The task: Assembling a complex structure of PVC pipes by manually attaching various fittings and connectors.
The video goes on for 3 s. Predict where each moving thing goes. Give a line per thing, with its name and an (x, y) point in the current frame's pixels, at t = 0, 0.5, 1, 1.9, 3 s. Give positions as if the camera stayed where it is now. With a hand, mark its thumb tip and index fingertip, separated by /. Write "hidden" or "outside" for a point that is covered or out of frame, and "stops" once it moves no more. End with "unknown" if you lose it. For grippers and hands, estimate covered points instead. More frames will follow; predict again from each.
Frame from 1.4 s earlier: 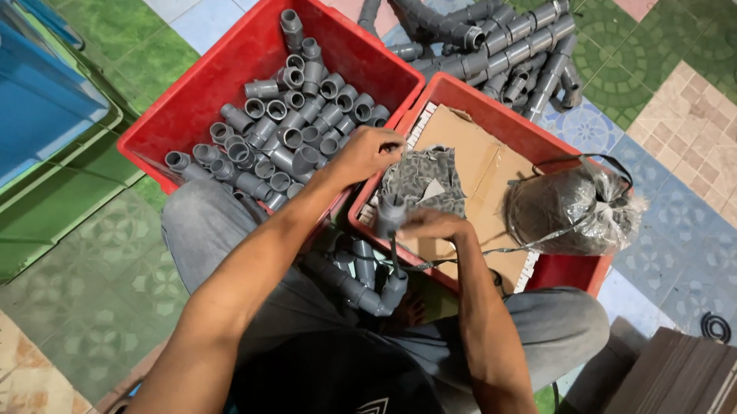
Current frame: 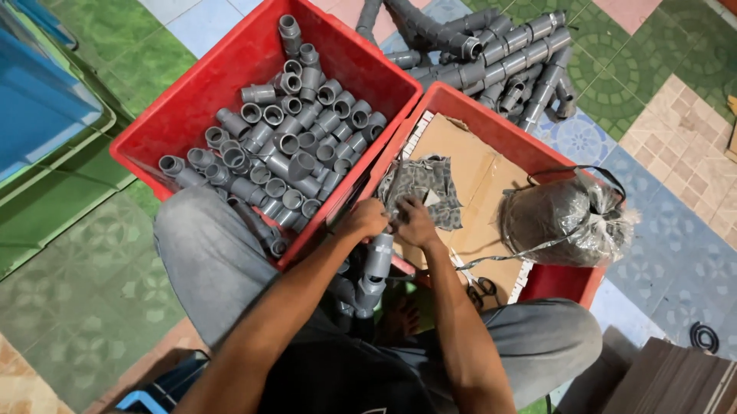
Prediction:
thin dark tying strip: (461, 267) (443, 268) (438, 269) (424, 265) (430, 268)
left hand: (389, 217)/(386, 220) (398, 200)/(395, 199) (403, 192)/(400, 193) (385, 220)/(377, 215) (386, 216)/(381, 213)
right hand: (394, 221)/(397, 201) (389, 235)/(389, 230) (390, 240)/(392, 234) (413, 221)/(420, 210) (398, 207)/(400, 201)

